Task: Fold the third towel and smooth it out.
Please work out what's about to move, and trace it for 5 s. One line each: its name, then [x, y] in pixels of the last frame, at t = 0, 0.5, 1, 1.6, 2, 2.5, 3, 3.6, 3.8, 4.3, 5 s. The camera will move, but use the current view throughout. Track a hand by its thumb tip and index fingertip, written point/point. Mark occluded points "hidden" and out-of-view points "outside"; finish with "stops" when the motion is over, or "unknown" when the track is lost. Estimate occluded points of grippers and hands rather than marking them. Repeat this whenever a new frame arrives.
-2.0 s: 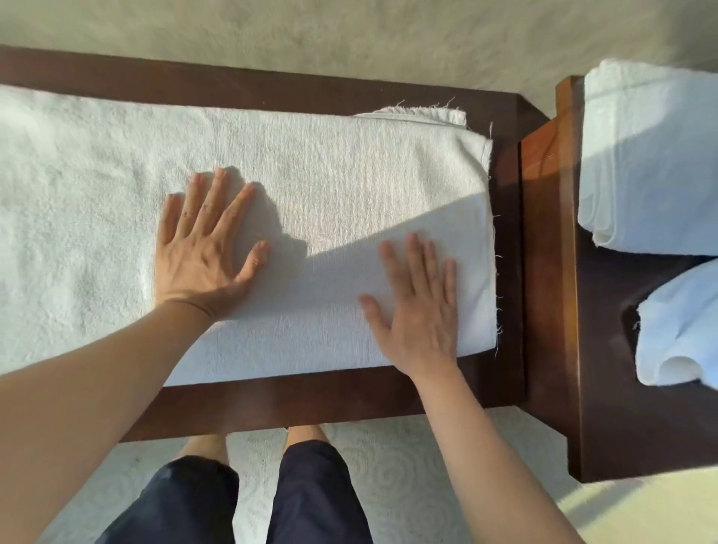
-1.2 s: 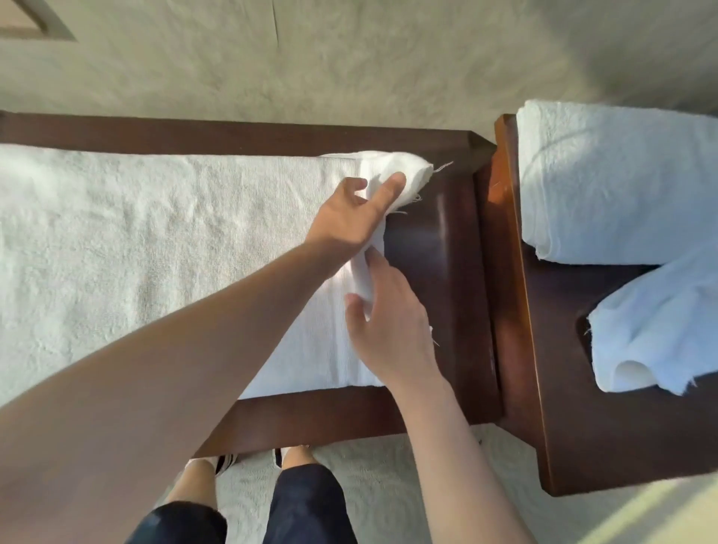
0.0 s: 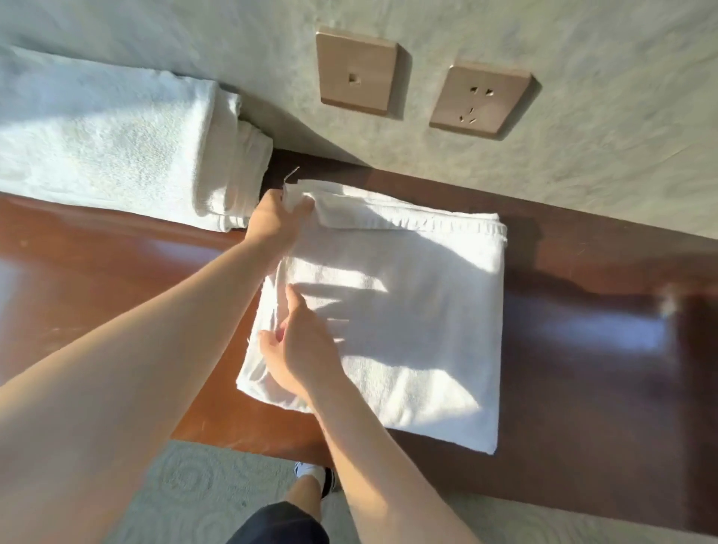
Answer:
white terry towel: [387, 320] [372, 304] [368, 309] [366, 296] [383, 282] [392, 286] [396, 289] [390, 279] stops
left hand: [307, 192]/[294, 196] [332, 343]/[318, 298] [324, 329]/[323, 280] [364, 332]/[350, 280] [377, 309]/[368, 258] [460, 383]/[451, 334] [434, 385]/[450, 348] [365, 330]/[364, 284] [364, 333]/[357, 281] [363, 336]/[358, 282] [359, 341]/[358, 286]
right hand: [262, 328]/[292, 277] [345, 252]/[330, 234] [375, 270]/[388, 237] [419, 319]/[429, 280] [478, 365]/[520, 344] [505, 402]/[500, 380] [521, 373]/[507, 360] [447, 306]/[462, 281] [394, 295]/[397, 255] [444, 213]/[472, 186] [475, 214]/[504, 200]

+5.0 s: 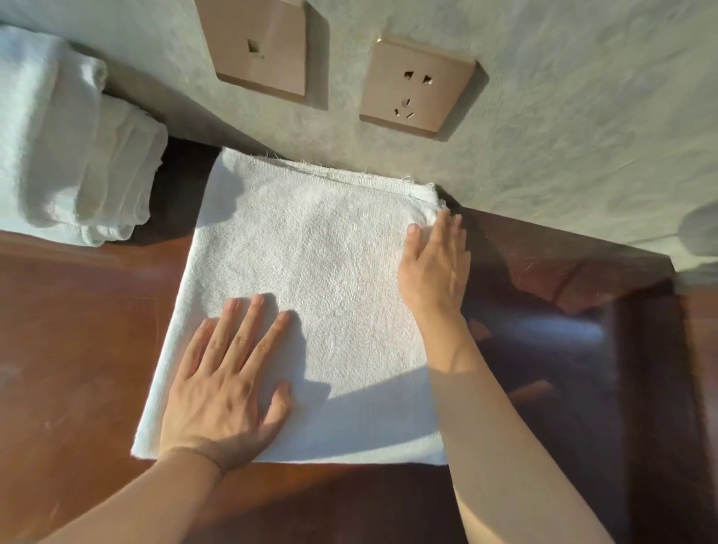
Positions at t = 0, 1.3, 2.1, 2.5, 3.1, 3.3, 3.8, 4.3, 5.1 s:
white terry towel: [314, 308] [314, 308] [314, 308] [311, 310] [310, 274] [315, 243] [339, 225] [338, 231] [338, 231]
left hand: [279, 386]/[279, 315] [272, 363]/[274, 315] [265, 393]/[274, 329] [244, 435]/[256, 394] [269, 269]/[257, 264] [282, 187]/[267, 181] [318, 213]/[312, 184] [314, 220]/[302, 179] [302, 221]/[293, 194]
right hand: [419, 227]/[450, 211] [330, 340]/[352, 296] [328, 340]/[348, 294] [314, 369]/[325, 331] [349, 279]/[388, 302] [343, 188]/[392, 210] [369, 173]/[381, 172] [405, 218]/[408, 194] [452, 241]/[476, 244]

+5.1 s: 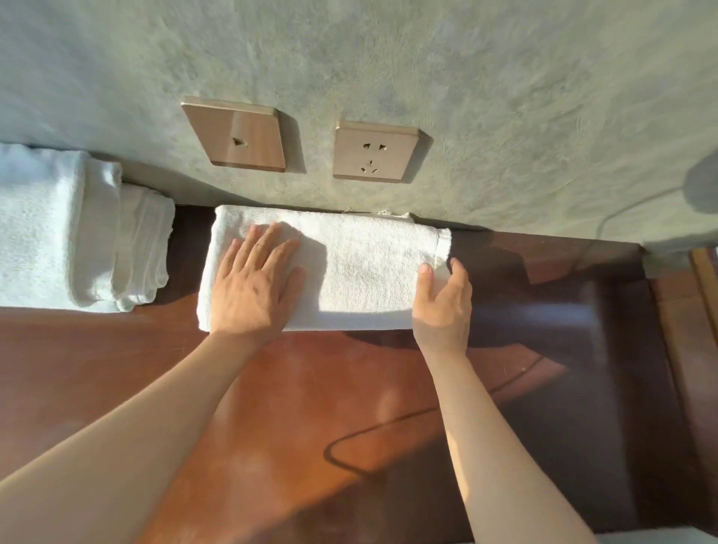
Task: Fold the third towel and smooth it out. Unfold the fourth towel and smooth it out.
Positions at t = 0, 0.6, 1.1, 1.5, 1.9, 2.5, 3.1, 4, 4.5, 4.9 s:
white terry towel: [325, 271] [325, 271] [334, 268] [334, 296] [81, 279] outside outside stops
left hand: [296, 267]/[285, 241] [302, 268]/[302, 225] [239, 274]/[227, 249] [239, 246]/[237, 288] outside outside outside outside outside unknown
right hand: [428, 265]/[452, 261] [327, 254]/[349, 217] [397, 256]/[432, 233] [417, 264]/[414, 292] [278, 230]/[288, 252] [39, 142]/[110, 181] outside outside outside/[71, 207] outside

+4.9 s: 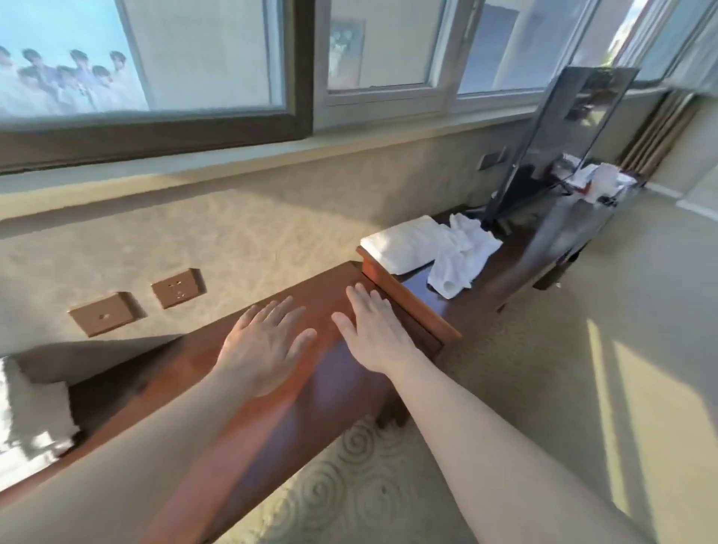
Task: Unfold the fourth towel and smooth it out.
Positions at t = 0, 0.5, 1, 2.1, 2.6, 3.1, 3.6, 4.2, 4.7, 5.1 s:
white towel with frayed edges: [462, 254] [462, 254] [462, 254] [470, 271] [382, 326] [267, 362] [247, 379] [201, 390] [184, 390] [190, 399]
left hand: [314, 328]/[306, 300] [469, 261]/[451, 256] [475, 248]/[464, 255] [455, 297]/[459, 281] [380, 396]/[376, 351] [261, 419]/[256, 392] [256, 436]/[236, 420] [94, 443]/[101, 447] [62, 522]/[33, 541] [179, 437]/[163, 420]
right hand: [338, 310]/[353, 284] [471, 274]/[476, 265] [493, 257]/[497, 253] [470, 260]/[474, 264] [388, 293]/[394, 299] [284, 333]/[290, 334] [275, 359]/[262, 341] [216, 362]/[208, 362] [142, 396]/[117, 378] [205, 412]/[193, 392]

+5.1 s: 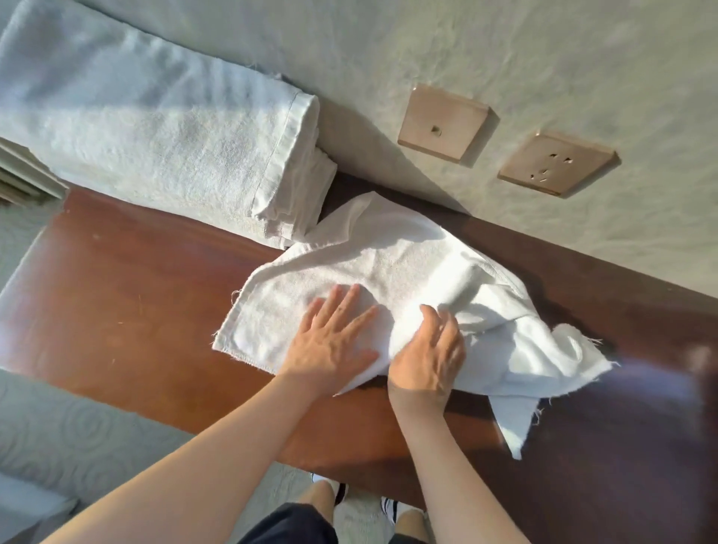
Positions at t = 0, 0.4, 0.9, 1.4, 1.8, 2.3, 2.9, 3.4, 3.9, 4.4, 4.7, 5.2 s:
white towel with frayed edges: [409, 303] [465, 348] [517, 369] [511, 371] [511, 371] [511, 371] [520, 388] [493, 366] [539, 387] [515, 378] [516, 375] [523, 364]
left hand: [374, 349]/[374, 304] [442, 408]/[444, 363] [437, 331]/[422, 303] [445, 366]/[450, 330] [435, 378]/[436, 336] [571, 449]/[579, 408] [569, 480]/[580, 413] [566, 482]/[578, 414] [572, 479]/[577, 411] [600, 469]/[583, 426] outside [643, 303]/[650, 288]
right hand: [414, 344]/[423, 311] [497, 390]/[523, 367] [448, 376]/[471, 342] [444, 378]/[467, 342] [452, 377]/[468, 340] [639, 469]/[658, 448] outside [673, 360]/[679, 349] outside [685, 455]/[705, 451] [677, 445]/[708, 439] [689, 441]/outside

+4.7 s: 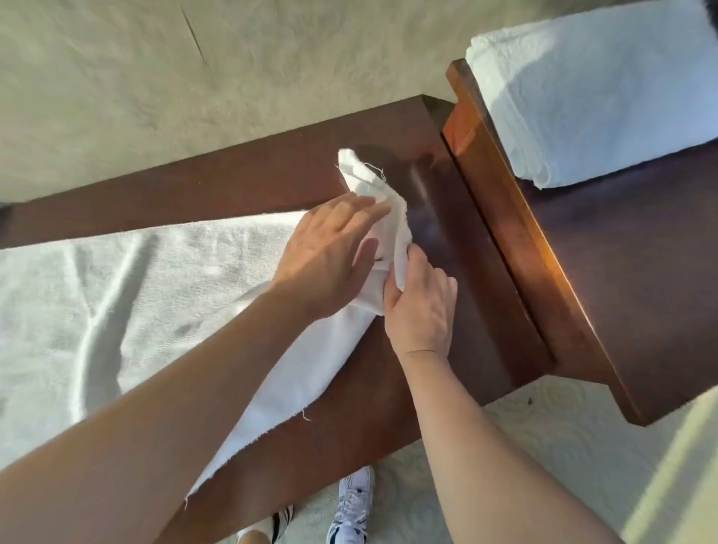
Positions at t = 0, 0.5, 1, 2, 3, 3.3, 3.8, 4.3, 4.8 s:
white towel with frayed edges: [174, 342] [187, 321] [178, 333] [245, 337] [222, 327] [222, 327] [203, 318] [166, 329] [166, 329]
left hand: [369, 242]/[380, 213] [267, 167]/[274, 146] [337, 280]/[338, 237] [343, 288]/[346, 230] [283, 283]/[287, 254] [247, 334]/[229, 284] [75, 358]/[45, 311] [13, 361]/[5, 316] outside
right hand: [390, 280]/[406, 255] [391, 269]/[429, 234] [391, 269]/[419, 240] [372, 312]/[400, 262] [322, 293]/[343, 242] [296, 292]/[308, 242] [144, 376]/[154, 310] [121, 368]/[141, 303] [67, 401]/[91, 334]

